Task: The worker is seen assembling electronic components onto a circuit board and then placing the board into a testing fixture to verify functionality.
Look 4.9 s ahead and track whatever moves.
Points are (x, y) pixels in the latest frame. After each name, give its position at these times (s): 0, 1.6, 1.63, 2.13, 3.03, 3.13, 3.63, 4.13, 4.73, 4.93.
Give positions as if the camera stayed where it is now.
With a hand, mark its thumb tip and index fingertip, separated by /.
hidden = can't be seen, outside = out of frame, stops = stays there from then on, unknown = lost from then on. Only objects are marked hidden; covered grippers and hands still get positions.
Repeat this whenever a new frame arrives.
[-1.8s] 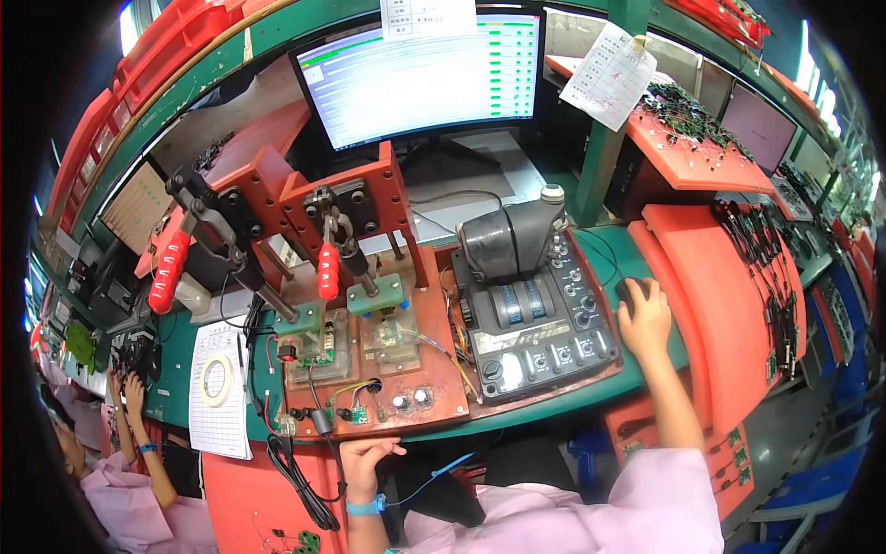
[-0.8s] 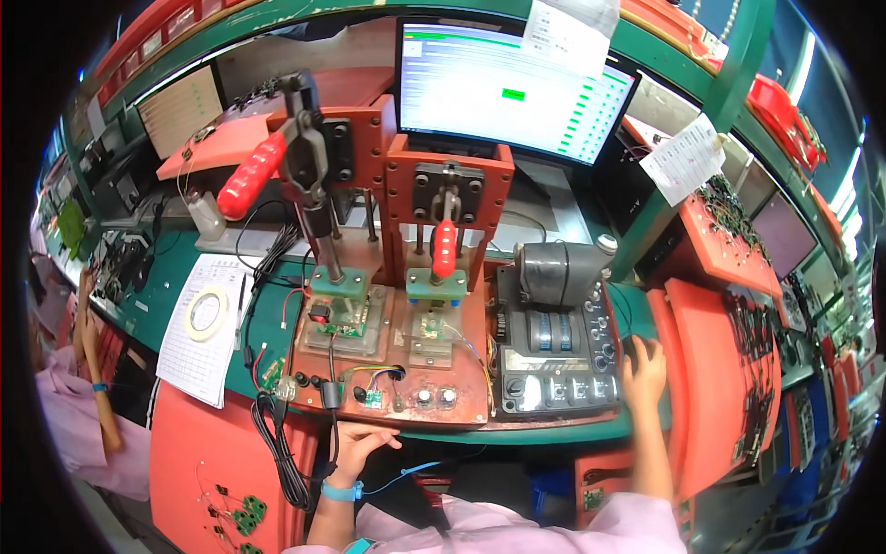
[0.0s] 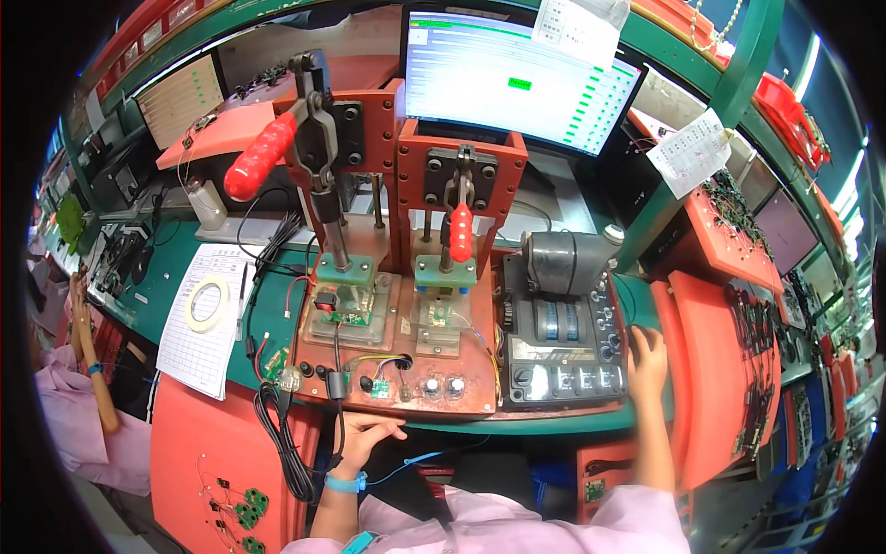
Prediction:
left hand: (390, 427)/(401, 422) (386, 425)/(397, 420) (386, 425)/(397, 420) (368, 430)/(379, 419) (279, 452)/(284, 450) (286, 453)/(288, 449) (309, 453)/(307, 438) (302, 454)/(310, 438) (278, 458)/(291, 443) (285, 447)/(310, 437)
right hand: (630, 353)/(635, 331) (631, 352)/(638, 332) (631, 352)/(639, 332) (639, 339)/(658, 313) outside outside (381, 342)/(383, 315) (341, 302)/(336, 278) (328, 300)/(327, 285) (326, 293)/(328, 278)

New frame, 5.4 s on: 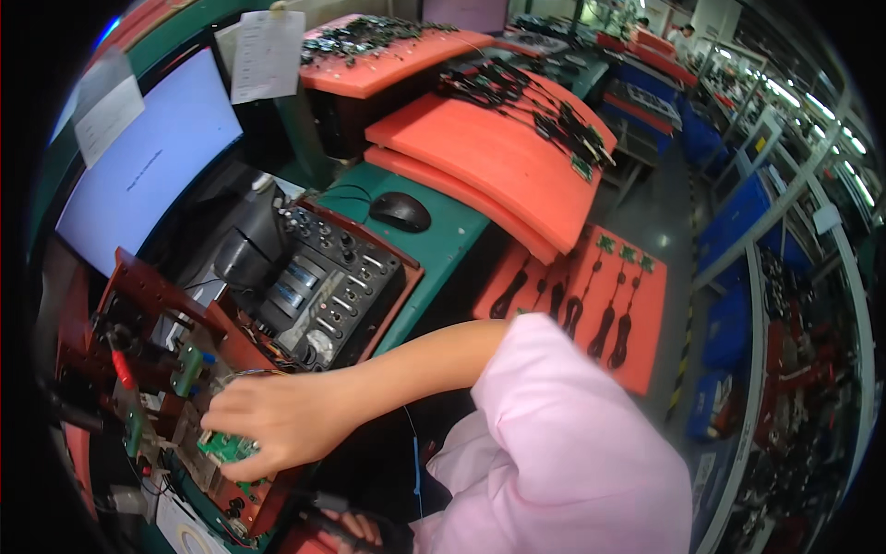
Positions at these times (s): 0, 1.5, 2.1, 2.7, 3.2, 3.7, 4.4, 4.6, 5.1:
green circuit board with black cable: (270, 485) (603, 297) (589, 297) (576, 300) (571, 306) stops
left hand: (312, 545)/(332, 511) (557, 377)/(562, 341) (571, 354)/(570, 349) (562, 349)/(563, 337) (553, 346)/(550, 327) (545, 333)/(541, 321) (551, 355)/(549, 330) (553, 359)/(549, 334) (535, 377)/(539, 368)
right hand: (259, 460)/(237, 457) (628, 276)/(612, 259) (614, 249)/(604, 247) (594, 245)/(589, 241) (586, 258)/(585, 252) (568, 322)/(580, 309) (587, 328)/(594, 314) (582, 311)/(590, 291) (573, 263)/(572, 256)

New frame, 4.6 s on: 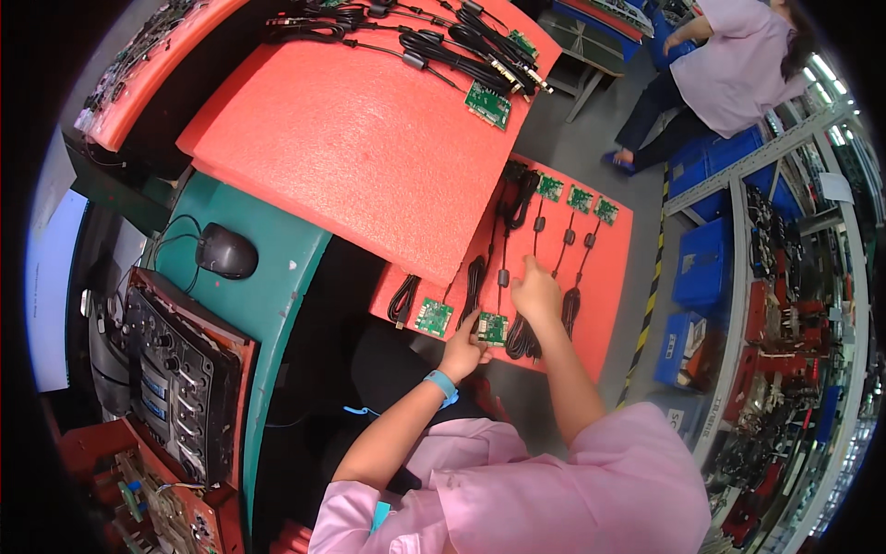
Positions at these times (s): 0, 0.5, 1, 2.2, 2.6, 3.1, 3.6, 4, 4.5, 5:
green circuit board with black cable: (503, 277) (498, 271) (496, 305) (496, 305) hidden hidden hidden hidden hidden hidden
green circuit board with black cable: (414, 61) (414, 61) (414, 61) (124, 529) (214, 550) outside (249, 553) (222, 531) (217, 526) (218, 522)
left hand: (482, 347)/(478, 312) (453, 388)/(461, 367) (304, 506)/(307, 491) outside outside outside outside/(246, 550) outside/(234, 546) outside/(233, 551) outside
right hand: (518, 283)/(528, 254) (509, 210)/(508, 200) (573, 183)/(589, 166) (112, 451)/(101, 455) outside outside/(165, 544) (191, 534)/(170, 538) (176, 521)/(163, 516) (173, 515)/(161, 510) (169, 501)/(162, 500)

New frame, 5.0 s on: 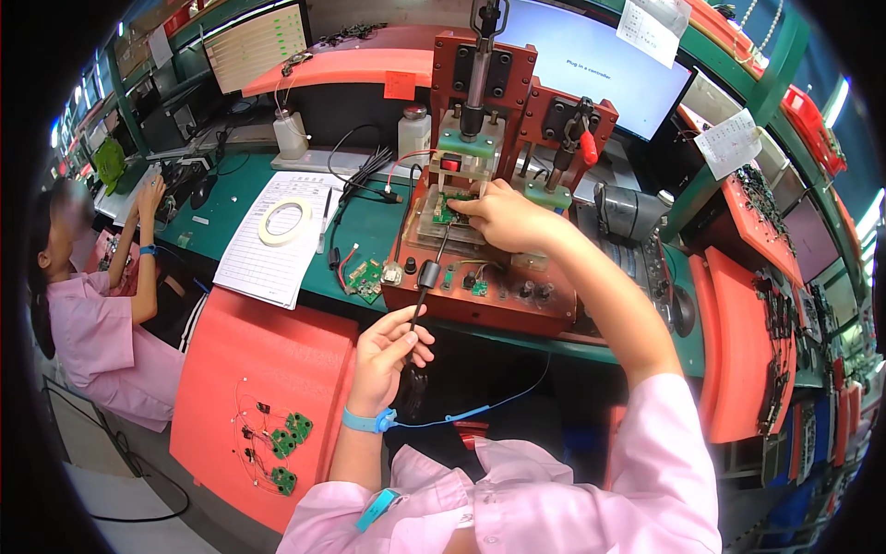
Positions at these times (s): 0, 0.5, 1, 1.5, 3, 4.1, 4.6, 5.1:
green circuit board with black cable: (429, 274) (433, 275) (426, 278) (411, 288) (415, 329) (381, 312) (377, 309) (393, 314)
red-handled toggle clamp lever: hidden hidden hidden (417, 24) (472, 55) stops
left hand: (414, 338)/(422, 307) (412, 339)/(425, 314) (397, 362)/(407, 342) (402, 323)/(412, 315) (393, 335)/(409, 321) (357, 300)/(375, 315) (353, 298)/(369, 309) (364, 302)/(371, 309)
right hand: (477, 223)/(460, 207) (480, 229)/(476, 206) outside (490, 35)/(467, 24) (419, 305)/(406, 303) (435, 310)/(433, 307) (437, 321)/(436, 315) (439, 324)/(436, 321)

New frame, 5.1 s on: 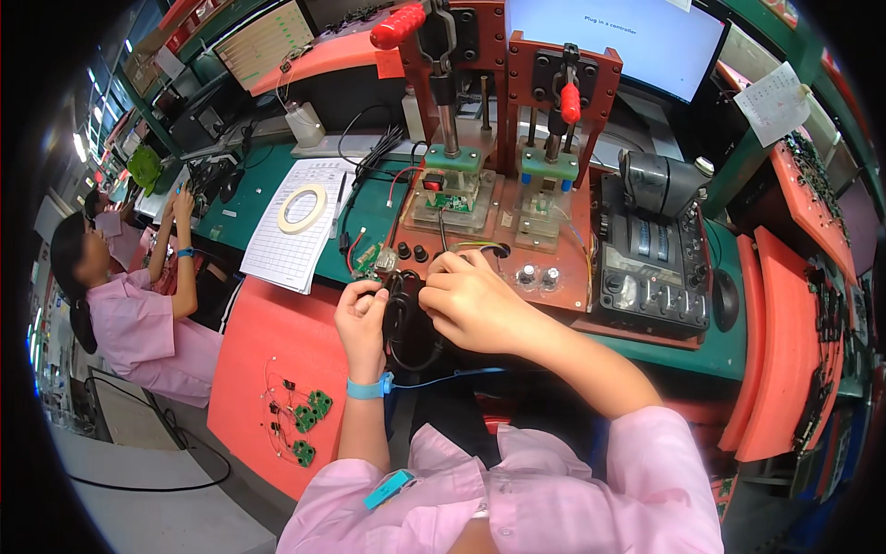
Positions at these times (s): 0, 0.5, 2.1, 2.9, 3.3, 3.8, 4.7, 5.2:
green circuit board with black cable: (399, 299) (396, 303) (433, 264) stops
left hand: (370, 288)/(378, 294) (377, 300)/(378, 300) (379, 261)/(386, 239) (398, 248)/(391, 242) (391, 246)/(386, 241) (395, 247)/(388, 239) (389, 251)/(387, 245) (403, 275)/(395, 246)
right hand: (439, 311)/(435, 308) (441, 312)/(439, 308) (418, 248)/(416, 241) (409, 246)/(405, 235) (410, 245)/(401, 230) (406, 247)/(400, 228) (415, 251)/(414, 246) (426, 262)/(423, 255)

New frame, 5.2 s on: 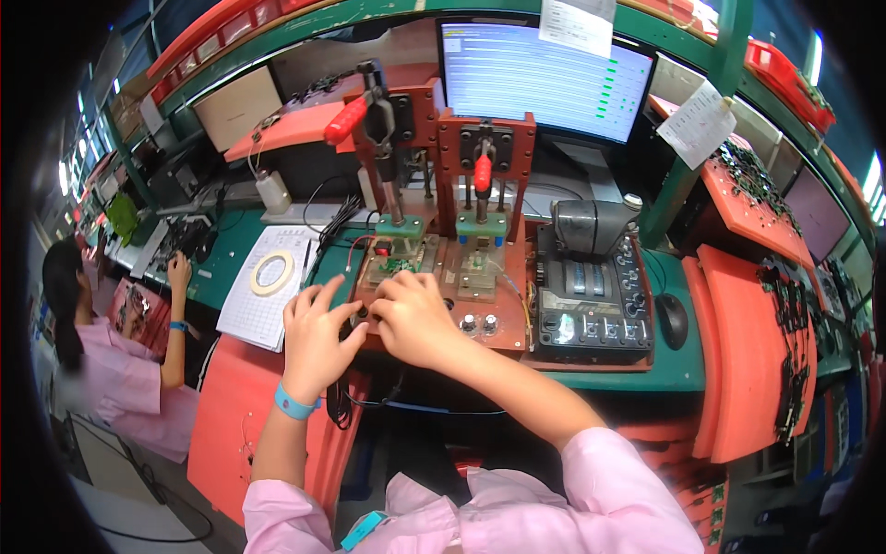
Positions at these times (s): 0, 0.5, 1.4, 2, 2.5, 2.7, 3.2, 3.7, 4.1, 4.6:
left hand: (364, 329)/(356, 303) (398, 357)/(394, 319) (384, 363)/(376, 320) (387, 371)/(378, 329) (389, 374)/(381, 333) (389, 375)/(382, 333) (388, 377)/(381, 334) stops
right hand: (383, 317)/(380, 310) (427, 322)/(416, 311) (428, 330)/(410, 322) (416, 319)/(412, 313) (420, 313)/(422, 309) (415, 323)/(416, 318) (415, 318)/(417, 313) (420, 337)/(413, 317) (444, 338)/(433, 322) (448, 341)/(440, 330)

